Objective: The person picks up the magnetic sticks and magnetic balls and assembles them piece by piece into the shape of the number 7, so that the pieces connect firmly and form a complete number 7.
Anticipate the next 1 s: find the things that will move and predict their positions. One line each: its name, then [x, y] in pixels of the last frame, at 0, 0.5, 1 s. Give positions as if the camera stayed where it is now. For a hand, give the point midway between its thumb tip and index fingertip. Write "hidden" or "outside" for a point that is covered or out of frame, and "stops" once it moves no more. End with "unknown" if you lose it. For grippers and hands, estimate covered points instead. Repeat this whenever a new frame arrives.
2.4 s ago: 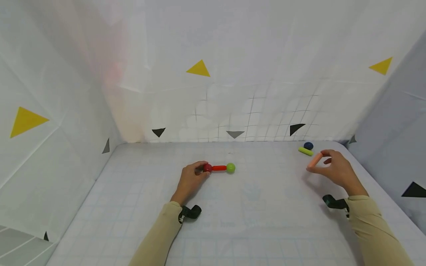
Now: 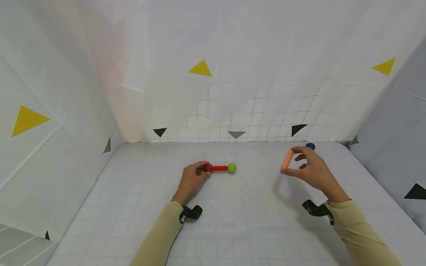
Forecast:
long peach-orange magnetic stick: [288, 160] [281, 161] [271, 164]
right hand: [291, 160] [285, 161] [274, 164]

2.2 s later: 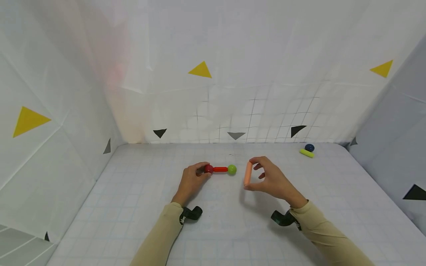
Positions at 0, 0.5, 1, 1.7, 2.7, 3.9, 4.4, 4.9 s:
long peach-orange magnetic stick: [248, 174] [242, 177] [239, 179] [234, 181] [230, 184] stops
left hand: [215, 169] [215, 169] [215, 169] [215, 170] [215, 169] [215, 169] [216, 164] [224, 174]
right hand: [251, 174] [245, 177] [241, 179] [237, 182] [233, 184] stops

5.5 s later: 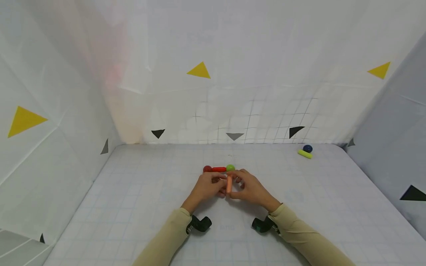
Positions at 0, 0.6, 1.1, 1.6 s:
right hand: [231, 185] [231, 185] [250, 167] [272, 155]

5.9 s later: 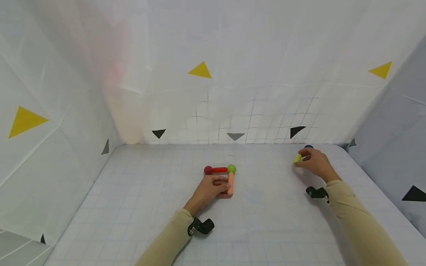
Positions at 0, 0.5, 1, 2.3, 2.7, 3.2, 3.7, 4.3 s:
short lime-yellow magnetic stick: [298, 158] [294, 156] [289, 158] [271, 166] [264, 169] [257, 172] [249, 176] [243, 181]
right hand: [301, 159] [297, 157] [292, 158] [274, 166] [267, 170] [260, 172] [252, 177] [246, 182]

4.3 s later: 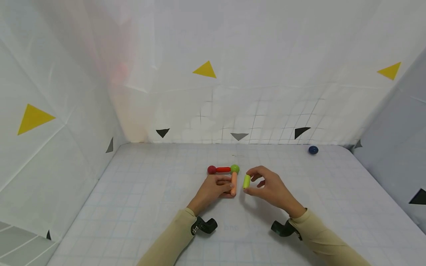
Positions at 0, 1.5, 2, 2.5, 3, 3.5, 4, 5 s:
short lime-yellow magnetic stick: [247, 182] [236, 198] [234, 201] [233, 202] [234, 202] [234, 202] [237, 200] [240, 197]
right hand: [250, 182] [239, 199] [237, 201] [237, 203] [237, 203] [236, 203] [237, 203] [240, 198]

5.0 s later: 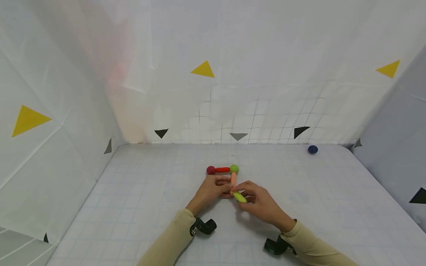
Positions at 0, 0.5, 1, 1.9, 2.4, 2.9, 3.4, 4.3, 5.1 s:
short lime-yellow magnetic stick: [240, 197] [240, 195] [239, 194] [241, 190] [237, 196] [235, 201] stops
left hand: [237, 184] [237, 184] [237, 184] [238, 183] [237, 183] [237, 184] [237, 184] [237, 185] [238, 194]

